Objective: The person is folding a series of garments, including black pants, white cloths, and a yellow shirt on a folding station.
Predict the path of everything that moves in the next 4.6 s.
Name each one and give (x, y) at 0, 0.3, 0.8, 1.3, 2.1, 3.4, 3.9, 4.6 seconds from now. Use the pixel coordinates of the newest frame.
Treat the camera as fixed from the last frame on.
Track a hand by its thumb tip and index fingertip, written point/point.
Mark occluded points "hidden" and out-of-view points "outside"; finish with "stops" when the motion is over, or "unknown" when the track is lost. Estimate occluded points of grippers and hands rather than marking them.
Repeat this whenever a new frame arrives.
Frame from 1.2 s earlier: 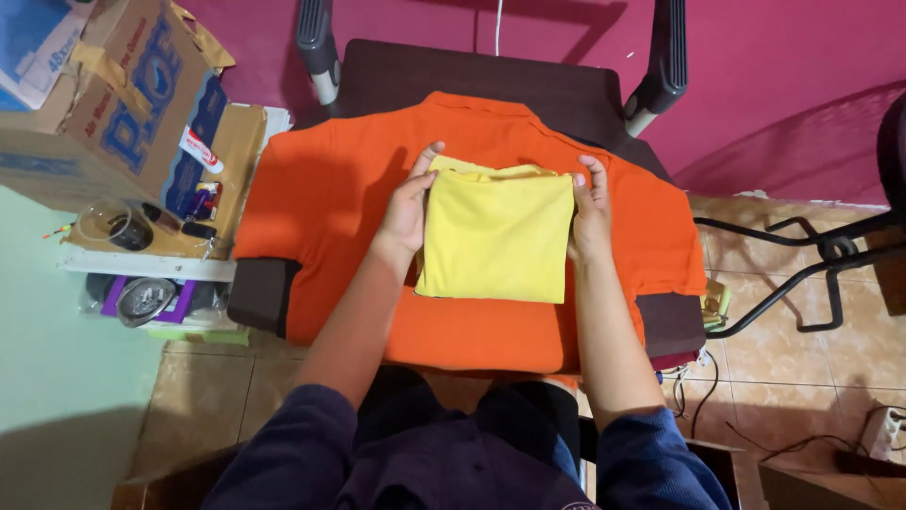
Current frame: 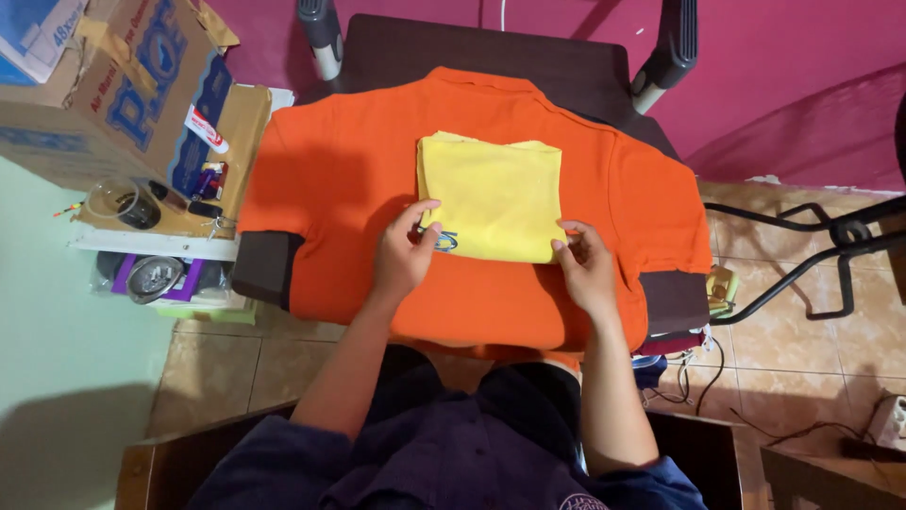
folded yellow shirt: (491, 198) (491, 200) (492, 202) (491, 201) (494, 201) (490, 198) (508, 164) (488, 213)
left hand: (437, 230)/(432, 203) (432, 232)/(430, 194) (443, 197)/(435, 192) (442, 185)/(436, 180) (435, 203)/(424, 170) (439, 152)/(426, 128) (436, 122)/(429, 106) (415, 242)/(407, 228)
right hand: (558, 242)/(564, 225) (556, 246)/(554, 234) (557, 244)/(555, 233) (557, 245)/(555, 235) (559, 244)/(556, 234) (541, 166)/(566, 143) (608, 133)/(608, 119) (578, 274)/(581, 256)

